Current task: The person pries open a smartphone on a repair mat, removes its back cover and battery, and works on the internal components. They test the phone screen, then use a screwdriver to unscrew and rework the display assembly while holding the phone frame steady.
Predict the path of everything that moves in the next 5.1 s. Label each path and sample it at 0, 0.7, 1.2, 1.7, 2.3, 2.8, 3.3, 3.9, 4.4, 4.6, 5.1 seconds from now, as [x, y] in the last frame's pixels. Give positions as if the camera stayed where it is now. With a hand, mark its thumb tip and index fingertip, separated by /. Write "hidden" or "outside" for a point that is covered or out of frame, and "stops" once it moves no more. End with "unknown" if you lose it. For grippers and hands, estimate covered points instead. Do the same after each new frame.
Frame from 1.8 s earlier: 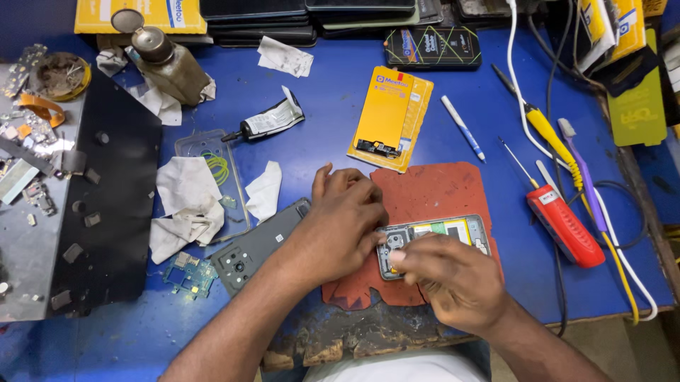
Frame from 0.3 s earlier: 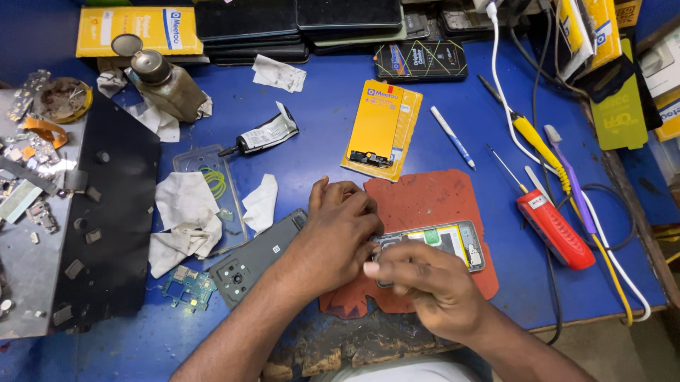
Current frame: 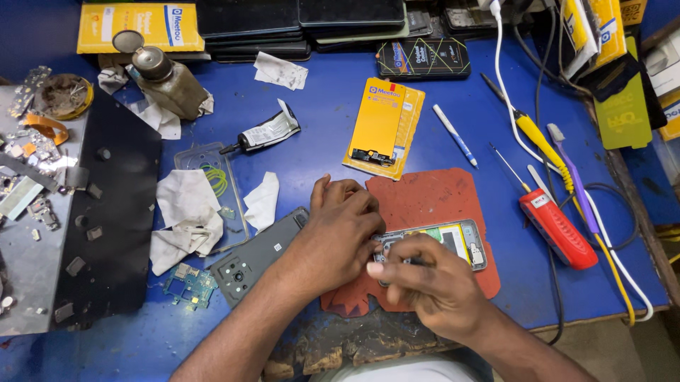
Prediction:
smartphone with its back cover off: [433, 248] [431, 248] [429, 252] [429, 252] [421, 251] [397, 261] [391, 271] stops
gold precision screwdriver: [377, 265] [394, 260] [500, 215] [480, 207] [490, 221] stops
left hand: [372, 245]/[377, 230] [369, 248]/[373, 244] [358, 213]/[355, 209] [212, 188]/[230, 179] [103, 341]/[93, 333] outside [139, 295]/[116, 270] [361, 328]/[330, 272] [356, 315]/[310, 242] stops
right hand: [394, 294]/[374, 267] [421, 279]/[400, 259] [494, 212]/[509, 185] [487, 212]/[493, 197] [434, 276]/[424, 214] [429, 279]/[427, 237] [464, 259]/[468, 242] [389, 289]/[379, 275] [350, 267]/[346, 256] [352, 279]/[346, 265] [356, 294]/[351, 283]

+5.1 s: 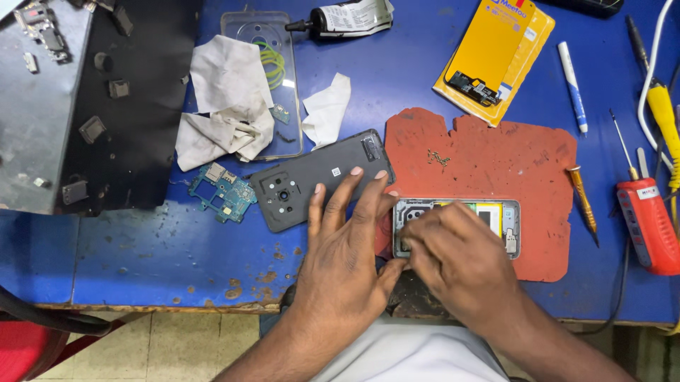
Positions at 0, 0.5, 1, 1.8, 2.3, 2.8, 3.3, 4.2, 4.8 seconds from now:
left hand: [400, 264]/[378, 175] [399, 265]/[386, 182] [400, 265]/[391, 184] [409, 225]/[424, 169] [446, 215]/[466, 155] [441, 310]/[444, 244] [437, 308]/[443, 249] [435, 306]/[440, 248] [437, 305]/[431, 254]
right hand: [409, 246]/[409, 233] [410, 260]/[409, 244] [411, 256]/[409, 242] [496, 268]/[499, 256] [500, 262]/[499, 248] [475, 174]/[476, 164] [469, 180]/[470, 169] [460, 218]/[459, 207] [452, 232]/[455, 219]

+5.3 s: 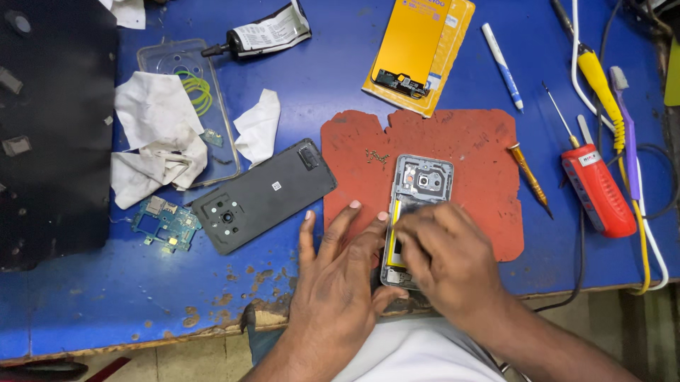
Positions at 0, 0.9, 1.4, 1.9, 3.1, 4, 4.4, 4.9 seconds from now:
smartphone with its back cover off: [418, 221] [422, 213] [422, 214] [421, 220] [431, 229] stops
small thin metal blade: hidden hidden hidden [419, 245] [404, 210] hidden hidden hidden
left hand: [402, 293]/[378, 232] [388, 285]/[382, 209] [388, 285]/[383, 212] [397, 287]/[384, 207] [383, 269]/[365, 183] [379, 265]/[358, 174] [376, 264]/[358, 175] [376, 266]/[361, 179]
right hand: [404, 242]/[402, 229] [394, 281]/[391, 263] [397, 278]/[395, 263] [439, 256]/[431, 245] [419, 219]/[417, 203] [388, 238]/[385, 224] [384, 253]/[381, 240] [386, 256]/[382, 242]

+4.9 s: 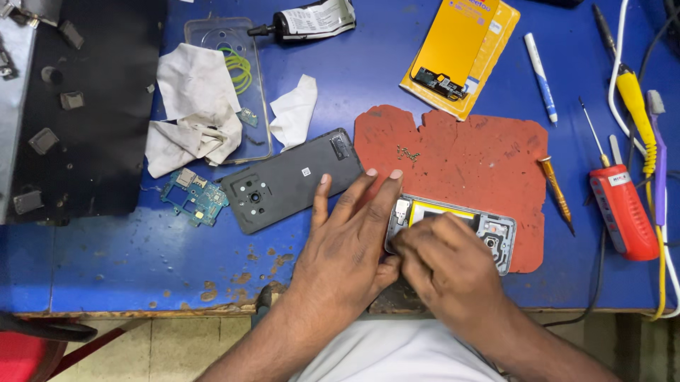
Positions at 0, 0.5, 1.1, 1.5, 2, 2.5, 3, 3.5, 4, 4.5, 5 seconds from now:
smartphone with its back cover off: [450, 232] [449, 239] [463, 225] [459, 224] [458, 222] [458, 220] [458, 220] [459, 219] [459, 218] [461, 215] [462, 212]
small thin metal blade: hidden [435, 221] [482, 266] hidden hidden hidden hidden hidden hidden hidden hidden
left hand: [392, 263]/[392, 173] [399, 261]/[393, 169] [422, 209]/[449, 153] [441, 297]/[439, 216] [431, 290]/[432, 225] [430, 288]/[432, 223] [428, 286]/[432, 224] [431, 286]/[432, 223] [431, 284]/[432, 216] [431, 282]/[427, 204] [430, 280]/[429, 202]
right hand: [404, 253]/[402, 239] [457, 226]/[448, 213] [494, 261]/[494, 251] [472, 166]/[472, 155] [457, 171]/[458, 159] [459, 177]/[458, 166] [457, 180]/[458, 169] [455, 186]/[457, 173] [451, 199]/[453, 188] [448, 216]/[449, 203] [443, 239]/[444, 224]

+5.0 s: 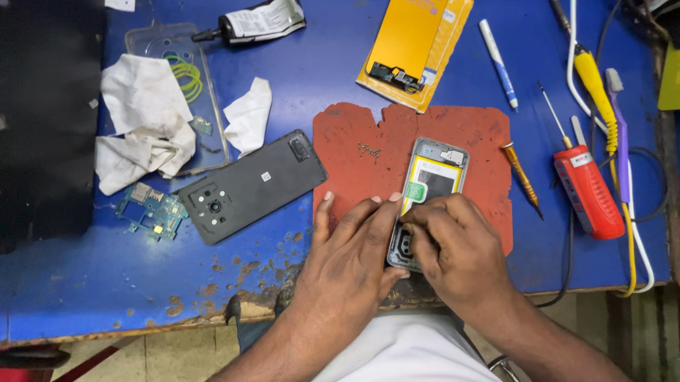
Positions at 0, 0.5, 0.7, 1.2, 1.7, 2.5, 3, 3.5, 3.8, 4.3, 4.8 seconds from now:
smartphone with its back cover off: [428, 205] [429, 202] [430, 203] [431, 204] [430, 206] [428, 209] [403, 232] [420, 145] [312, 177] [218, 118] [147, 100]
left hand: [402, 275]/[392, 198] [392, 270]/[391, 197] [393, 271]/[391, 196] [391, 271]/[393, 197] [402, 276]/[397, 199] [413, 271]/[409, 201] [383, 271]/[353, 186] outside outside outside outside
right hand: [413, 233]/[413, 219] [404, 271]/[401, 250] [405, 267]/[402, 251] [405, 270]/[400, 254] [442, 258]/[430, 244] [538, 246]/[532, 224] [428, 249]/[424, 203] [431, 162]/[407, 151] [350, 191]/[312, 186] [261, 156]/[220, 147] [199, 139]/[170, 146]

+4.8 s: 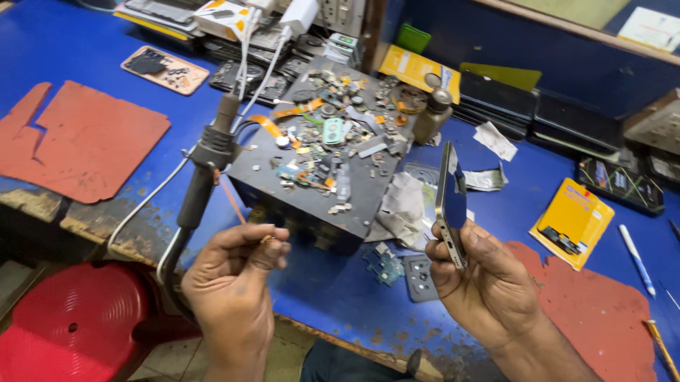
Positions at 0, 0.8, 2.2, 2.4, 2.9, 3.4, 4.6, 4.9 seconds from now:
smartphone with its back cover off: [453, 205] [382, 278] [360, 261] [360, 259] [416, 288] [497, 348] [575, 342] [581, 344]
orange cord with an ejector pin: [233, 202] [245, 201] [246, 204] [250, 206] hidden hidden hidden hidden
small red and white SIM card: hidden hidden hidden hidden hidden hidden [527, 282] [513, 253]
left hand: [275, 239]/[263, 225] [292, 240]/[283, 231] [297, 238]/[287, 233] [298, 241]/[290, 239] [332, 276]/[334, 253] [458, 308]/[466, 301] [521, 277]/[522, 273] [508, 244]/[505, 244]
right hand: [476, 233]/[447, 230] [406, 292]/[362, 254] [372, 287]/[359, 230] [365, 291]/[365, 227] [422, 323]/[436, 264] outside/[532, 339] [586, 368]/[580, 326] [588, 369]/[585, 327]

